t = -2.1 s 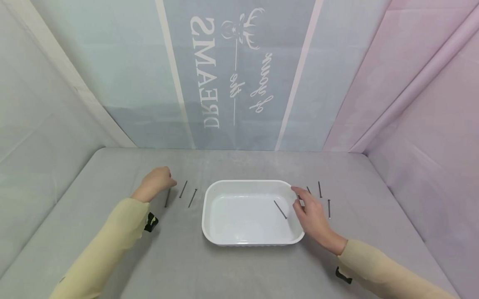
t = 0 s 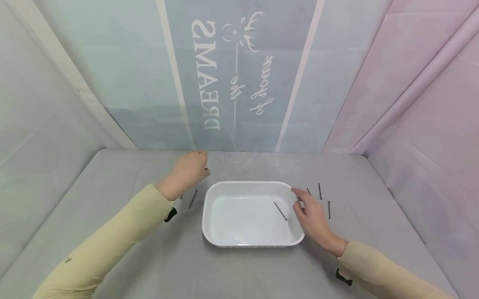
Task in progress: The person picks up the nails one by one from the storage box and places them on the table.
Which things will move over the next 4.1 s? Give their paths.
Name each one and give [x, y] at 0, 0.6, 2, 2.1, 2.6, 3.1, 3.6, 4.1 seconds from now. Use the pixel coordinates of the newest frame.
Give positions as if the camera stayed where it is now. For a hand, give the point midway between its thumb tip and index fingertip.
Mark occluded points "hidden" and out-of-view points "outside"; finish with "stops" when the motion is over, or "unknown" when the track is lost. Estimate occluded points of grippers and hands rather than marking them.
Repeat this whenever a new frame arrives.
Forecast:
left hand: [207, 168] [220, 167] [254, 176] [257, 177] [271, 182] [279, 188] [281, 201] [280, 210]

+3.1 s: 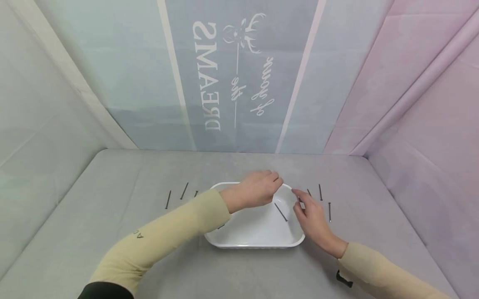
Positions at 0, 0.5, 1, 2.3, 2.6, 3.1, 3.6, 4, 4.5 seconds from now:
long dark nail: [281, 212] [281, 212] [281, 212] [280, 215] [279, 214] [277, 213] [275, 211] [272, 209] [269, 209]
left hand: [279, 189] [281, 202] [280, 211] [284, 218] [285, 217] [282, 214] [279, 212] [273, 208] [270, 208]

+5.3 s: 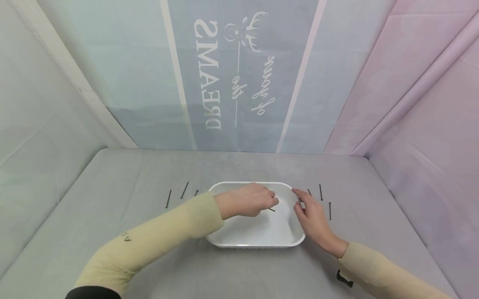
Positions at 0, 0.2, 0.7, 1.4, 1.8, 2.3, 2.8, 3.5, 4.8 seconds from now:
long dark nail: [268, 208] [267, 207] [261, 204] [251, 200] [244, 195] [235, 187] [224, 181] [207, 169] [187, 166]
left hand: [267, 206] [265, 205] [258, 203] [248, 200] [239, 194] [231, 187] [220, 182] [205, 173] [186, 169]

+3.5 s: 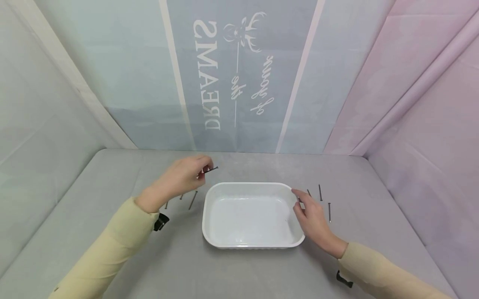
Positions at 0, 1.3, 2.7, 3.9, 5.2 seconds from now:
long dark nail: [210, 170] [188, 168] [173, 168] [162, 174] [157, 186]
left hand: [207, 174] [188, 171] [173, 173] [162, 178] [158, 190]

